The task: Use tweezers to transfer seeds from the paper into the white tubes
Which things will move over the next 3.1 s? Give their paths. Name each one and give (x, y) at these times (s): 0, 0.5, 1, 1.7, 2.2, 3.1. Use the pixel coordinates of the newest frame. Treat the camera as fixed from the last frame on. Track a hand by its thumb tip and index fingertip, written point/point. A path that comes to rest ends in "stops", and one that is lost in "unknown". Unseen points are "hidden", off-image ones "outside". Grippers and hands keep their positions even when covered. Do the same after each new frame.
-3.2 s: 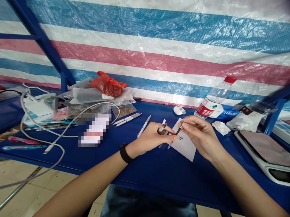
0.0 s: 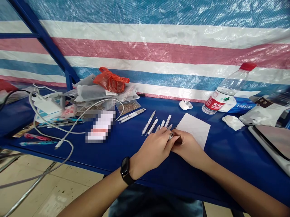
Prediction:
pen front section with grey tip: (171, 136) (171, 135) (167, 157) (157, 153) (120, 136) (117, 134)
left hand: (175, 136)/(171, 144) (176, 135)/(170, 146) (172, 153)/(165, 165) (163, 148)/(153, 166) (133, 129)/(132, 152) (128, 126)/(128, 148)
right hand: (167, 144)/(170, 143) (167, 146)/(170, 146) (184, 127)/(183, 130) (175, 127)/(174, 131) (156, 133)/(153, 135) (155, 125)/(153, 127)

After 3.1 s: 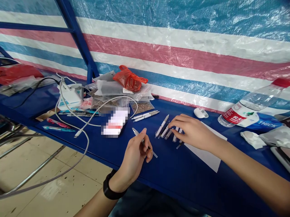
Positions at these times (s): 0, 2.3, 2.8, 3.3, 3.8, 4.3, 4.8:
pen front section with grey tip: (136, 133) (174, 138) (156, 131) (178, 113) (177, 119) stops
white pen barrel: (165, 131) (185, 168) (177, 145) (195, 130) (196, 134) (193, 131) (196, 138)
left hand: (147, 127)/(146, 149) (192, 135)/(194, 173) (171, 122)/(180, 145) (194, 112)/(194, 128) (194, 118)/(182, 133) (195, 120)/(182, 136) (195, 120)/(182, 137)

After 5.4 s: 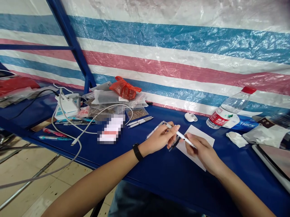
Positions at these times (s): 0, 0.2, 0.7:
pen front section with grey tip: (169, 126) (165, 123) (152, 104)
white pen barrel: (185, 139) (180, 134) (154, 126)
left hand: (183, 124)/(173, 138) (178, 120)/(172, 135) (161, 103)/(158, 115)
right hand: (185, 133)/(182, 144) (181, 139)/(180, 141) (190, 131)/(183, 135)

